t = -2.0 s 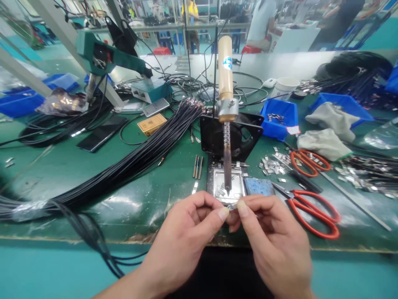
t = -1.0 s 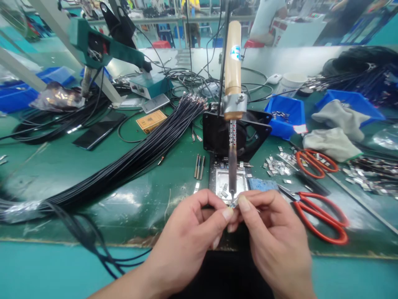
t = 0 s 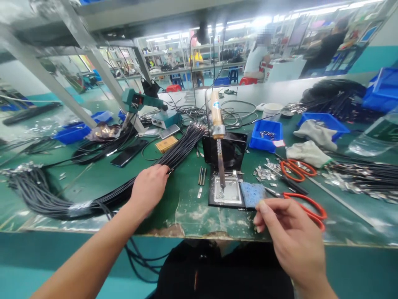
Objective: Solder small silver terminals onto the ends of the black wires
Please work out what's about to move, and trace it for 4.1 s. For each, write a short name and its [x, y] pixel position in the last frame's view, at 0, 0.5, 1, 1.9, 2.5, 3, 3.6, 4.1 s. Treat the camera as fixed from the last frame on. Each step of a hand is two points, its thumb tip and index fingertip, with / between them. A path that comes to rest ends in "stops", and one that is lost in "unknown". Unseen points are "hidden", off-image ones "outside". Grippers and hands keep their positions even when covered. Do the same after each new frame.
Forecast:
black wire with silver terminal: [170, 171] [183, 200] [208, 252] [244, 250] [242, 249] [243, 249] [242, 252] [242, 252]
right hand: [260, 206]/[261, 207] [272, 203]/[272, 209] [274, 228]/[262, 225] [253, 234]/[258, 255] [250, 234]/[256, 258] [251, 234]/[255, 255] [249, 234]/[251, 253] [250, 236]/[253, 256]

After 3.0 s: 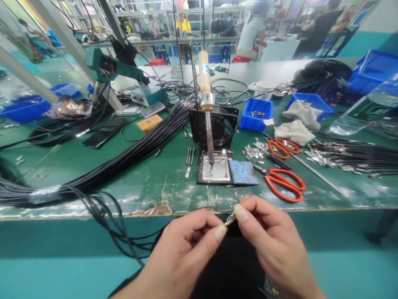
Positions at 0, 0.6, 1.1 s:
left hand: [227, 225]/[226, 244] [228, 229]/[226, 248] [226, 231]/[222, 253]

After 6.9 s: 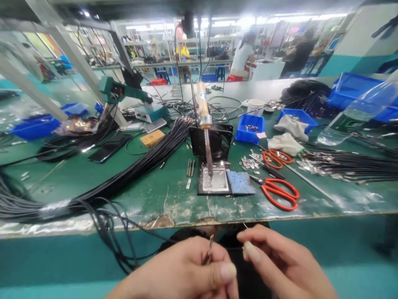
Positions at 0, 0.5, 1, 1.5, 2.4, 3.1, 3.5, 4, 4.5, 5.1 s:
black wire with silver terminal: [209, 251] [222, 241] [219, 232] [215, 222] [217, 218] [218, 217] [214, 204] [214, 198] [213, 194] [211, 189]
left hand: [233, 273]/outside [231, 246]/[220, 250] [217, 228]/[214, 244] [211, 218]/[214, 231] [213, 212]/[213, 233] [216, 215]/[215, 232] [211, 202]/[212, 213] [212, 199]/[213, 201] [210, 194]/[211, 200] [208, 190]/[210, 196]
right hand: [245, 251]/[235, 247] [225, 231]/[229, 247] [227, 225]/[233, 246] [239, 217]/[227, 210] [228, 224]/[225, 227] [227, 225]/[223, 232] [231, 212]/[229, 211] [226, 203]/[223, 205] [223, 201]/[221, 202] [221, 196]/[219, 197]

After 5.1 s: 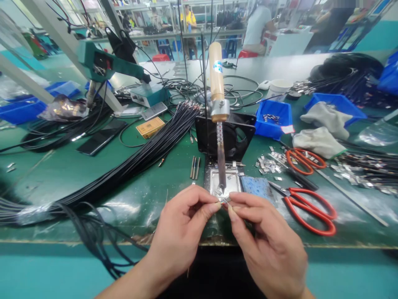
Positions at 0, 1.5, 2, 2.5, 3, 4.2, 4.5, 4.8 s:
left hand: [218, 203]/[220, 211] [217, 199]/[219, 206] [218, 196]/[220, 203] [219, 197]/[221, 202] [219, 201]/[219, 208] [218, 195]/[216, 203] stops
right hand: [236, 213]/[233, 216] [236, 209]/[233, 210] [236, 208]/[233, 211] [236, 210]/[232, 211] [237, 211]/[234, 212] [226, 186]/[232, 196] stops

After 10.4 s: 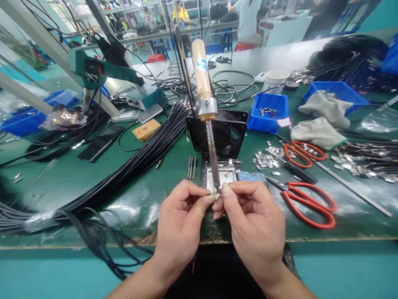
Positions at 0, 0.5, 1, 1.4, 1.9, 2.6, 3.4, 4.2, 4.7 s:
black wire with silver terminal: [215, 196] [216, 197] [216, 197] [211, 200] [210, 217] [220, 238] [219, 240] [219, 236] [219, 221]
left hand: [213, 194]/[211, 200] [213, 193]/[212, 199] [214, 194]/[212, 200] [208, 199]/[205, 203] [211, 217]/[214, 229] [220, 242]/[214, 245] [222, 242]/[217, 250] [222, 235]/[218, 247] [223, 220]/[218, 233]
right hand: [223, 188]/[227, 193] [223, 188]/[227, 192] [225, 190]/[228, 192] [225, 184]/[227, 187] [236, 202]/[240, 200] [227, 239]/[222, 227] [225, 246]/[220, 235] [226, 247]/[223, 238] [226, 229]/[224, 218]

